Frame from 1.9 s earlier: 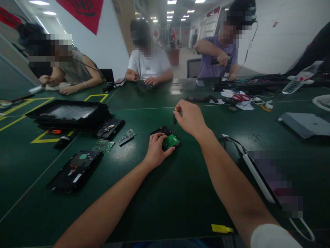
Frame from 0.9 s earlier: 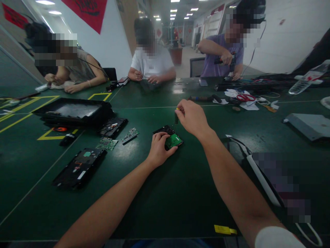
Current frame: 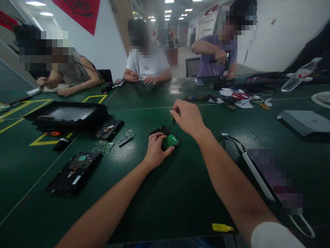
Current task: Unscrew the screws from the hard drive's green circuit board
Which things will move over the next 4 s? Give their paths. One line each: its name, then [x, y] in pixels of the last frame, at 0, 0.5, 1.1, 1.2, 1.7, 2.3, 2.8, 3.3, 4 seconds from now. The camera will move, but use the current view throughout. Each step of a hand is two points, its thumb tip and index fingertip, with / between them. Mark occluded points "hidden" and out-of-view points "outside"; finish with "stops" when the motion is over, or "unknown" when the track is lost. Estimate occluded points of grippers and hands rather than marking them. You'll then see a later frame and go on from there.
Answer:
yellow and black screwdriver: [173, 119] [175, 119] [173, 119] [174, 121] [179, 122] stops
right hand: [173, 110]/[174, 111] [176, 111]/[175, 110] [174, 116]/[173, 116] [173, 116]/[173, 116] [180, 116]/[179, 116] [181, 116]/[179, 115] [181, 115]/[179, 114] [181, 114]/[180, 114] [182, 114]/[181, 114]

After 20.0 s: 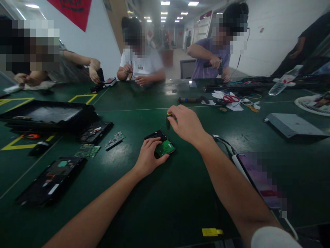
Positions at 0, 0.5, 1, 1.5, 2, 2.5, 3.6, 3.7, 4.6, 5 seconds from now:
yellow and black screwdriver: [168, 123] [168, 124] [165, 124] [165, 124] [179, 132] [178, 134] [183, 134] [182, 135] [180, 136] [183, 138]
left hand: [167, 154]/[164, 143] [167, 154]/[164, 143] [166, 154]/[163, 143] [165, 155]/[162, 143] [169, 162]/[165, 149] [171, 165]/[168, 150] stops
right hand: [171, 116]/[169, 115] [169, 117]/[169, 117] [166, 116]/[166, 116] [168, 126]/[167, 115] [177, 135]/[181, 122] [177, 139]/[182, 126] [182, 139]/[186, 124] [180, 139]/[185, 126] stops

